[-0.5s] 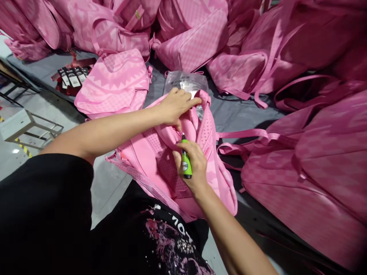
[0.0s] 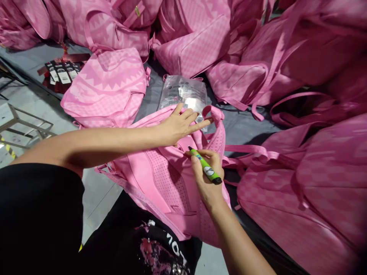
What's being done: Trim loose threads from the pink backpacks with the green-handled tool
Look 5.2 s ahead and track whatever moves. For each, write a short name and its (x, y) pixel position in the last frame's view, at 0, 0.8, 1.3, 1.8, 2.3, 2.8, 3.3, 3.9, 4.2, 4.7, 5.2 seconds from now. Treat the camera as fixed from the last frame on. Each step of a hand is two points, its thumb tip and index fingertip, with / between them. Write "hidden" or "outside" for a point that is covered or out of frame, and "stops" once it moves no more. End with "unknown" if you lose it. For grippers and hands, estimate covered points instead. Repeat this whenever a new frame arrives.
green-handled trimming tool: (205, 166) (194, 155) (199, 160) (201, 159) (192, 153) (192, 153) (193, 154) (185, 157) (187, 157) (171, 162) (168, 156)
pink patterned backpack: (169, 170) (176, 168) (177, 169) (178, 169) (174, 168) (174, 171) (169, 173) (172, 181) (173, 180) (175, 178) (178, 178)
left hand: (180, 140)/(210, 120) (186, 132)/(207, 120) (185, 135)/(208, 120) (180, 130)/(206, 117) (184, 131)/(204, 117) (185, 130)/(205, 117) (173, 136)/(201, 116) (163, 129)/(195, 112) (160, 125)/(189, 101) (156, 125)/(183, 98) (151, 135)/(174, 90)
right hand: (192, 157)/(197, 152) (186, 155)/(186, 153) (190, 156)/(188, 152) (190, 155)/(187, 150) (183, 151)/(179, 146) (183, 151)/(179, 147) (182, 151)/(179, 149) (178, 156)/(175, 151) (179, 155)/(176, 150) (162, 159)/(158, 153) (160, 155)/(158, 149)

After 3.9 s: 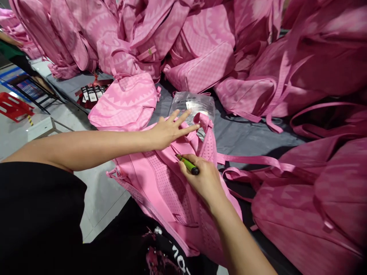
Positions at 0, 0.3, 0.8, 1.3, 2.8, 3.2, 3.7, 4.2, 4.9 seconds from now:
green-handled trimming tool: (188, 164) (190, 165) (174, 167) (172, 162) (169, 148) (168, 148) (166, 148) (280, 153) (209, 138)
pink patterned backpack: (175, 187) (177, 186) (179, 184) (181, 185) (178, 179) (177, 178) (174, 176) (166, 175) (159, 173)
left hand: (168, 138)/(197, 124) (165, 134)/(192, 114) (162, 134)/(186, 112) (158, 143)/(177, 105) (161, 133)/(181, 114) (161, 134)/(181, 114) (161, 134)/(180, 114) (144, 135)/(153, 114) (145, 134)/(157, 115)
right hand: (181, 162)/(179, 159) (182, 162)/(179, 158) (165, 163)/(162, 158) (164, 161)/(163, 155) (164, 148)/(162, 140) (165, 147)/(163, 139) (162, 147)/(161, 138) (248, 133)/(231, 119) (186, 133)/(193, 130)

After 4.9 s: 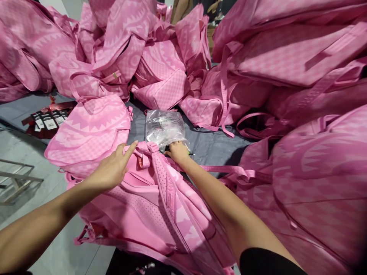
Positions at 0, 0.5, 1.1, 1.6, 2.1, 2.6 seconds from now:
green-handled trimming tool: (186, 153) (184, 151) (188, 174) (154, 170) (169, 176) (132, 163)
pink patterned backpack: (149, 210) (147, 190) (148, 255) (148, 228) (144, 225) (140, 217)
small black tag: hidden hidden (153, 171) (140, 170) hidden hidden
left hand: (124, 166)/(135, 143) (123, 167)/(137, 144) (152, 169)/(153, 164) (117, 178)/(108, 158) (121, 181)/(113, 165) (121, 179)/(116, 164)
right hand: (165, 151)/(170, 146) (169, 152)/(167, 152) (155, 171)/(154, 160) (155, 175)/(148, 172) (139, 181)/(140, 182) (125, 168)/(126, 169)

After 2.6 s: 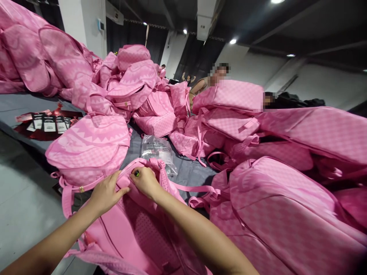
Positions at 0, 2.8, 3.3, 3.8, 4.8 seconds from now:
green-handled trimming tool: (137, 173) hidden hidden (192, 214) (221, 245)
pink patterned backpack: (138, 225) (266, 215) stops
pink patterned backpack: (90, 147) (90, 147) (96, 148) (142, 204) (168, 216)
left hand: (125, 187)/(121, 173) (168, 182)/(167, 159) (110, 158)/(106, 156) (82, 215)/(84, 203) (140, 249)/(142, 226)

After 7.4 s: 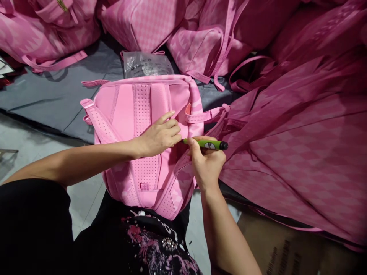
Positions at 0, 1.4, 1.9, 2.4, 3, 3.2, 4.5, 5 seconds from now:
green-handled trimming tool: (206, 144) hidden (160, 179) (185, 172) (184, 155) (182, 152) (179, 155) (175, 159)
pink patterned backpack: (148, 145) (124, 213) (148, 198) (158, 177) (159, 171) (160, 168) (160, 166) (158, 173)
left hand: (180, 140)/(176, 138) (149, 197)/(155, 189) (153, 145)/(171, 117) (160, 146)/(187, 116) (166, 133)/(185, 115) (166, 131)/(185, 113) (167, 130)/(186, 112) (144, 132)/(175, 103)

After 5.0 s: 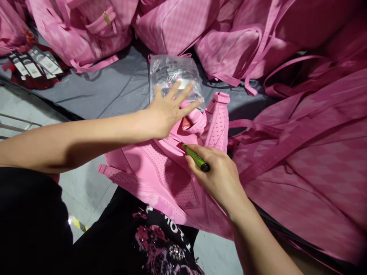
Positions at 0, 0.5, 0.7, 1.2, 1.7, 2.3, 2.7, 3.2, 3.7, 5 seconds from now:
green-handled trimming tool: (196, 157) (187, 148) (182, 146) (182, 146) (184, 145) (178, 140) (175, 138) (176, 137) (176, 136) (206, 107)
pink patterned backpack: (175, 170) (175, 175) (174, 177) (179, 177) (181, 174) (182, 171) (180, 169) (180, 166) (180, 165) (144, 155)
left hand: (164, 128)/(202, 101) (166, 123)/(196, 98) (165, 127)/(197, 99) (162, 123)/(196, 99) (162, 118)/(196, 99) (160, 120)/(197, 98) (159, 122)/(195, 99) (161, 121)/(197, 97) (162, 121)/(195, 98) (113, 125)/(143, 103)
right hand: (188, 154)/(183, 146) (180, 147)/(175, 138) (175, 145)/(171, 136) (176, 145)/(173, 135) (178, 144)/(176, 134) (173, 139)/(169, 129) (170, 137)/(167, 128) (171, 137)/(168, 128) (169, 136)/(165, 127) (184, 106)/(188, 105)

